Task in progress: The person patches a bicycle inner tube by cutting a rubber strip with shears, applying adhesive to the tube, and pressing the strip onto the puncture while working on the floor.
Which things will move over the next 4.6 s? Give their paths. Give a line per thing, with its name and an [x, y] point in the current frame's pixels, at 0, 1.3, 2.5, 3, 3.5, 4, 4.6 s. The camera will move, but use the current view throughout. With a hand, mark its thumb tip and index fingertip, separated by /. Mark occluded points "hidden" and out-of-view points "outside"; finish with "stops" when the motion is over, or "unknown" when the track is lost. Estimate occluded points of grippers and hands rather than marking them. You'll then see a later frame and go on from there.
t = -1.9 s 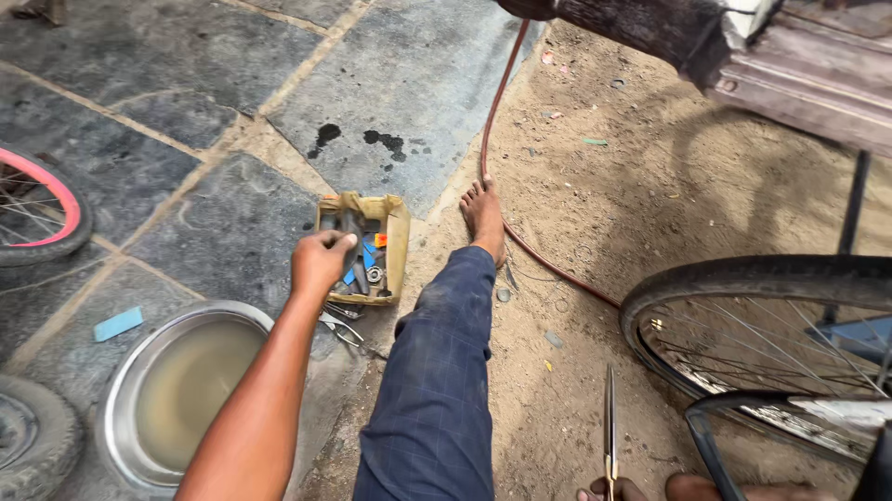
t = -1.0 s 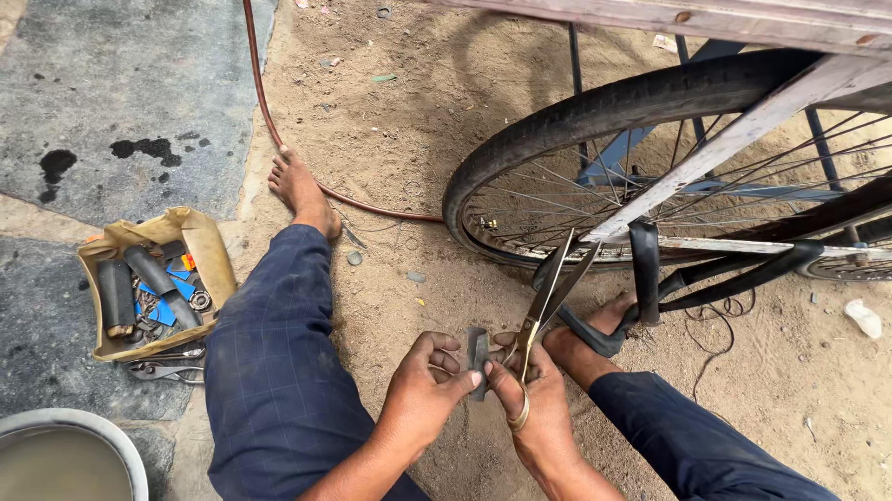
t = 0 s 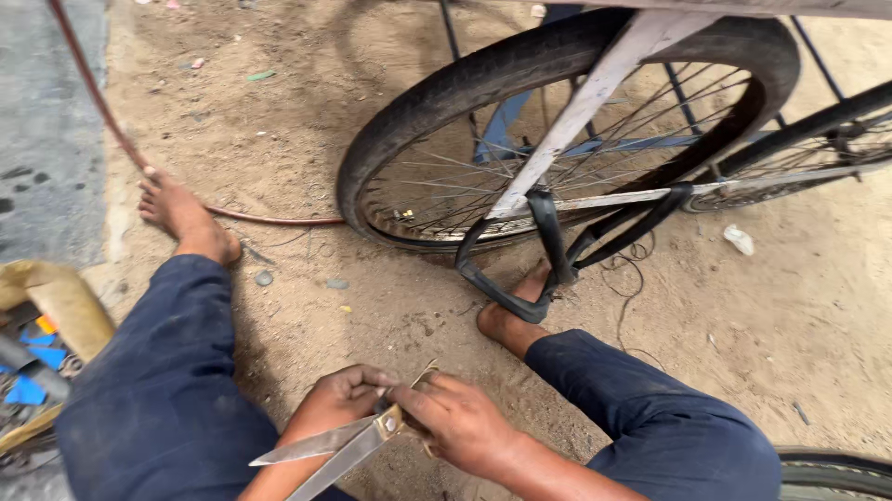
metal shears with brass handles: [382, 426] [405, 384] [332, 357] outside hidden hidden hidden
small dark rubber strip: [382, 404] [360, 386] [348, 387] [12, 358] [100, 331] [151, 315] [362, 429]
black bicycle inner tube: [551, 234] [551, 234] [551, 234] [551, 234] [551, 234] [555, 227] [598, 220]
left hand: [384, 390]/[389, 383] [360, 370]/[363, 362] [341, 372]/[337, 367] [19, 347]/[23, 346] [119, 256]/[112, 248] [196, 279]/[203, 262] [343, 415]/[348, 413]
right hand: [410, 424]/[396, 390] [410, 432]/[424, 381] [360, 420]/[369, 358] [405, 350]/[402, 311] [414, 376]/[403, 356] [518, 329]/[523, 301] [450, 320]/[455, 310]

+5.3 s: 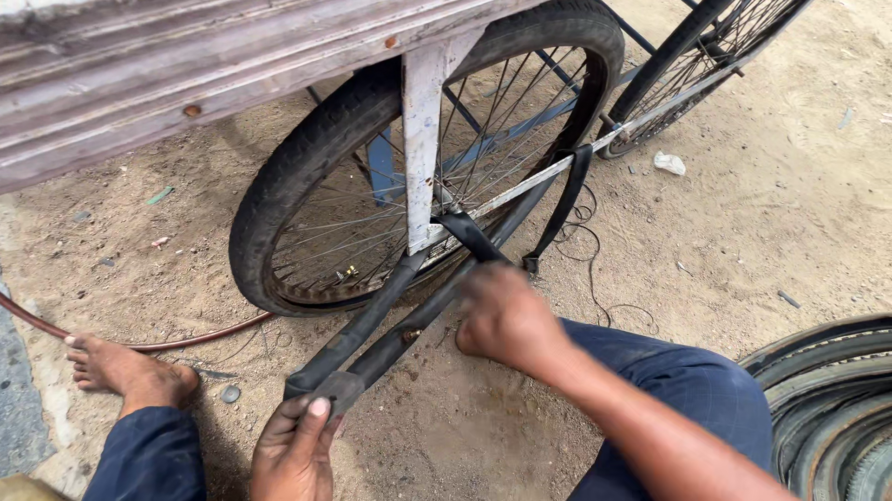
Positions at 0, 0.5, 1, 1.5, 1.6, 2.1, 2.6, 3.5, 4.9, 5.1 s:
small dark rubber strip: [339, 392] [371, 385] [370, 442] [317, 424] [304, 419] [224, 391] [388, 411] [407, 385] [380, 404] [382, 408]
black bicycle inner tube: [471, 239] [500, 190] [480, 210] [435, 208] [444, 203] [461, 144] [461, 178] [480, 227] [486, 237] [482, 238]
left hand: [322, 406]/[321, 403] [350, 399]/[352, 396] [349, 426]/[344, 421] [230, 389]/[235, 380] [211, 395]/[218, 385] [168, 431]/[165, 432] [368, 412]/[366, 409] [333, 377]/[320, 347] [325, 384]/[315, 353] [322, 382]/[312, 350]
right hand: [482, 307]/[470, 284] [529, 251]/[534, 243] [587, 173]/[601, 178] [531, 195]/[534, 162] [563, 145]/[571, 107] [672, 90]/[668, 90] [602, 240]/[630, 225] [420, 383]/[417, 371] [389, 410]/[373, 388] [391, 418]/[368, 395]

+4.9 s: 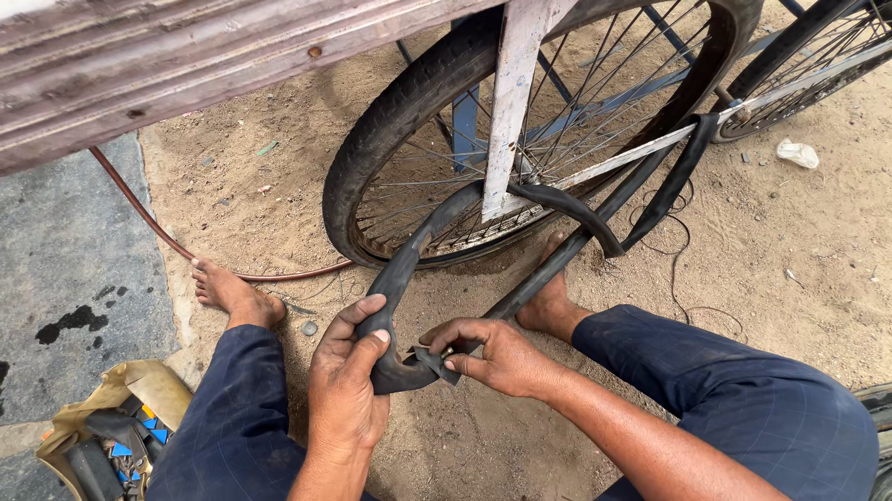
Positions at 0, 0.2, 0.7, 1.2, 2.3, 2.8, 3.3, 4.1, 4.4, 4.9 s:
small dark rubber strip: [435, 363] [436, 368] [429, 376] [435, 376] [430, 362] [406, 340] [399, 327] [422, 278] [425, 278] [426, 271]
black bicycle inner tube: [555, 199] [553, 199] [553, 199] [557, 200] [558, 200] [551, 215] [551, 207] [527, 241] stops
left hand: [384, 336]/[379, 306] [382, 334]/[376, 303] [373, 331]/[362, 301] [370, 335]/[359, 307] [415, 359]/[414, 355] [392, 336]/[391, 333] [386, 326]/[384, 321] [415, 277]/[410, 279] [414, 277]/[407, 281] [419, 273]/[412, 274]
right hand: [443, 371]/[430, 348] [444, 379]/[424, 354] [436, 380]/[413, 347] [446, 361]/[424, 357] [435, 354]/[435, 345] [448, 318]/[444, 303] [521, 258]/[512, 279] [529, 244]/[536, 244] [449, 284]/[452, 275] [432, 273]/[436, 273]

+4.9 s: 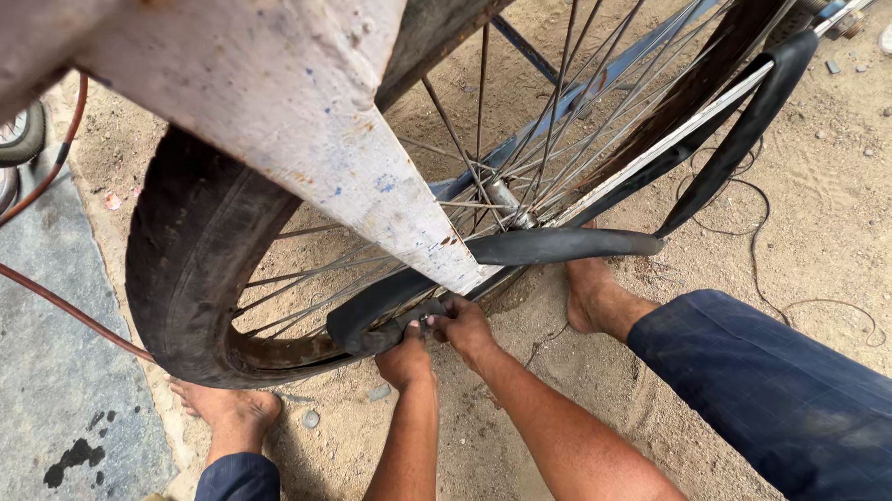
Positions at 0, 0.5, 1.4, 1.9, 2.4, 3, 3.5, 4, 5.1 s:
small dark rubber strip: [422, 316] [425, 320] [432, 322] [429, 324] [428, 327] [412, 330] [408, 329] [403, 338] [403, 338]
left hand: [413, 323]/[406, 323] [413, 327]/[404, 322] [419, 328]/[416, 319] [417, 330]/[416, 326] [418, 330]/[418, 322] [400, 330]/[400, 326] [405, 329]/[404, 326] [400, 343]/[387, 361] [398, 338]/[387, 349]
right hand: [430, 317]/[435, 314] [432, 313]/[437, 314] [447, 314]/[454, 316] [441, 326]/[448, 319] [439, 313]/[447, 314] [426, 336]/[435, 318] [418, 336]/[419, 321] stops

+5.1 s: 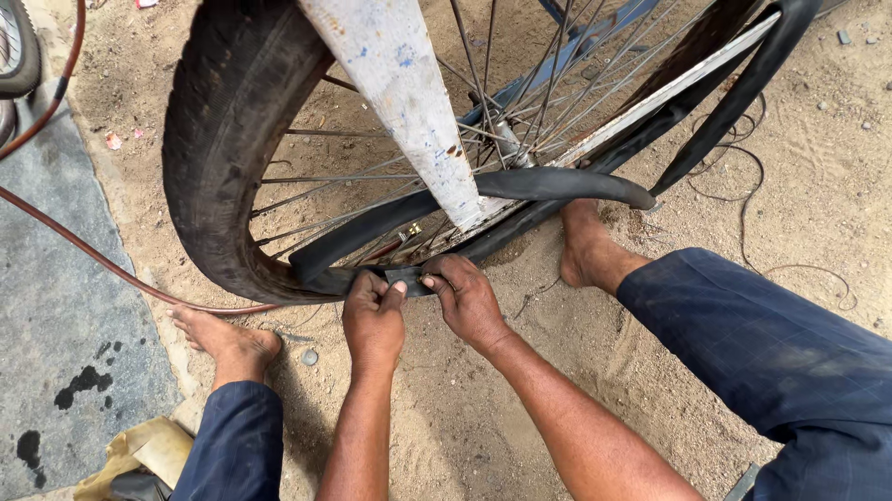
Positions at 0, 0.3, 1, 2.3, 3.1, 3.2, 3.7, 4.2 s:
small dark rubber strip: [407, 283] [405, 282] [402, 285] [394, 294] stops
left hand: [401, 285]/[390, 294] [396, 287]/[383, 291] [390, 288]/[376, 292] [386, 299]/[387, 296] [383, 289]/[380, 298] stops
right hand: [424, 277]/[426, 273] [421, 277]/[424, 275] [421, 272]/[421, 277] [412, 287]/[414, 288] [416, 308]/[410, 297] stops

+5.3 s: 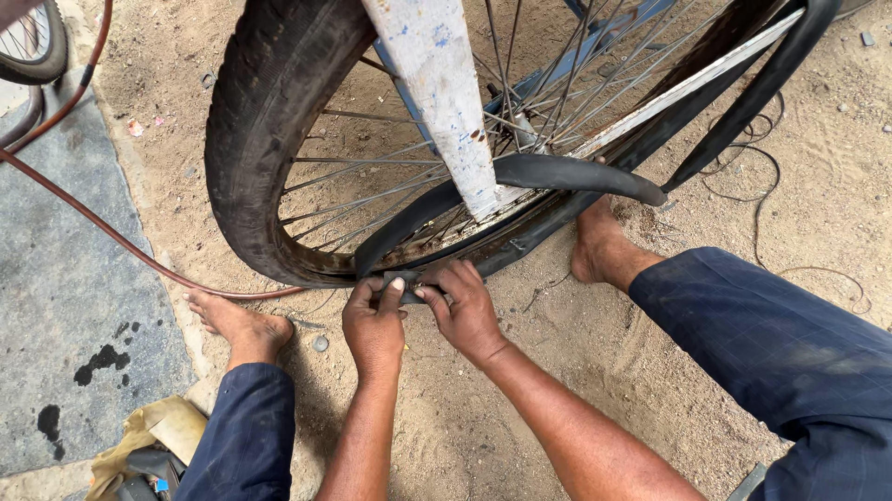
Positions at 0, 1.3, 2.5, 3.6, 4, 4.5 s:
small dark rubber strip: [406, 287] [411, 299] [413, 310] [402, 296] stops
left hand: [397, 282]/[395, 287] [399, 298]/[395, 300] [407, 311]/[404, 306] [406, 302]/[396, 302] [410, 311]/[408, 299] [406, 305]/[404, 295]
right hand: [417, 291]/[422, 282] [425, 287]/[424, 274] [426, 309]/[423, 296] [415, 319]/[426, 310] [420, 293]/[428, 301] [420, 292]/[428, 299]

